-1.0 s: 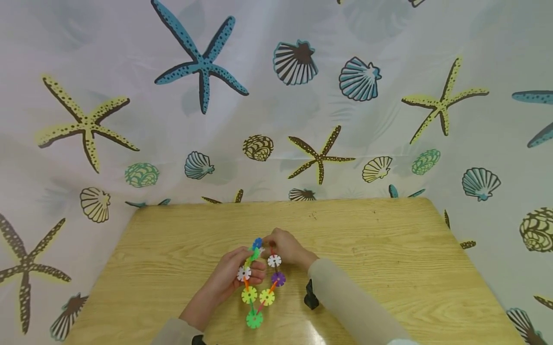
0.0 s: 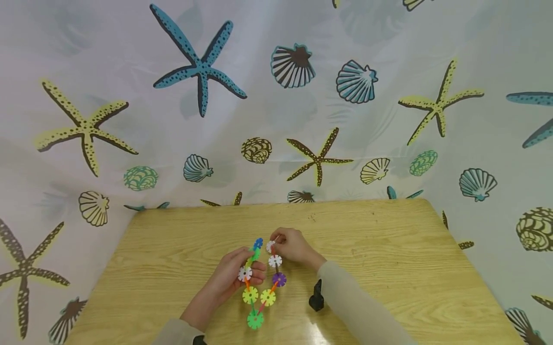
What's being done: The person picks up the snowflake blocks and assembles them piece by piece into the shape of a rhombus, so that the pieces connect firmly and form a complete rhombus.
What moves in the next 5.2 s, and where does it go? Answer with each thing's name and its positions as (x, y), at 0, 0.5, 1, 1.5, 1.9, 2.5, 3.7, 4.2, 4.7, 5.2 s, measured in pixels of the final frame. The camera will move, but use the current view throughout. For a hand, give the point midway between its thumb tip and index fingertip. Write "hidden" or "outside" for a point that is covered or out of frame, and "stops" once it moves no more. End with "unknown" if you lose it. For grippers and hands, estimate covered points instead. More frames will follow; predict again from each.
multicolored snowflake block assembly: (260, 284) (264, 281) (265, 279) (269, 278) (271, 279) (274, 279) (272, 277) (275, 271) (282, 267) (283, 267)
white snowflake block: (270, 246) (276, 236) (277, 231) (275, 228) (275, 231) (277, 232) (279, 231) (278, 226) stops
left hand: (241, 247) (247, 245) (248, 244) (251, 243) (255, 243) (257, 242) (259, 240) (259, 239) (262, 236) (263, 235)
right hand: (258, 236) (263, 226) (264, 221) (263, 219) (262, 221) (264, 222) (266, 222) (272, 215) (273, 234) (270, 230)

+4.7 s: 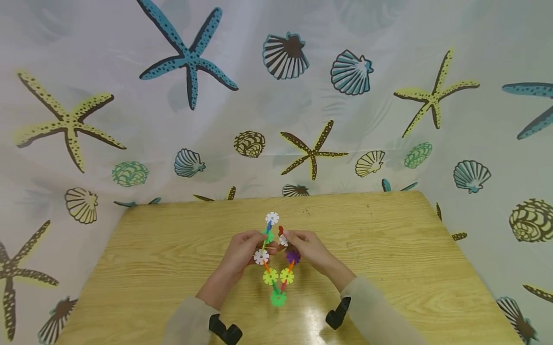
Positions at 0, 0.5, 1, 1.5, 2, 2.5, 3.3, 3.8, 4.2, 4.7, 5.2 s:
multicolored snowflake block assembly: (276, 263) (278, 263) (279, 266) (282, 266) (282, 264) (283, 265) (285, 265) (284, 264) (284, 263) stops
right hand: (267, 230) (264, 225) (265, 222) (267, 215) (268, 214) (267, 215) (269, 214) stops

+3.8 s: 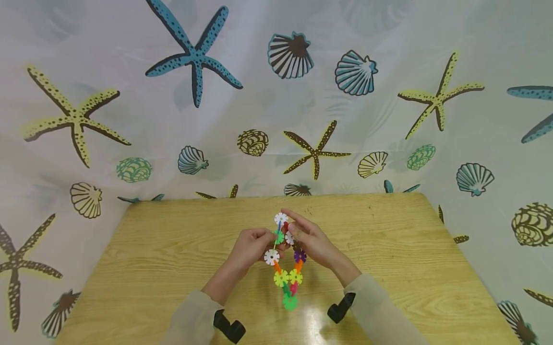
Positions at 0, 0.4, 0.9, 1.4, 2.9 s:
multicolored snowflake block assembly: (285, 263) (285, 262) (287, 261) (289, 259) (282, 243)
right hand: (271, 212) (271, 212) (271, 211) (271, 209) (278, 226)

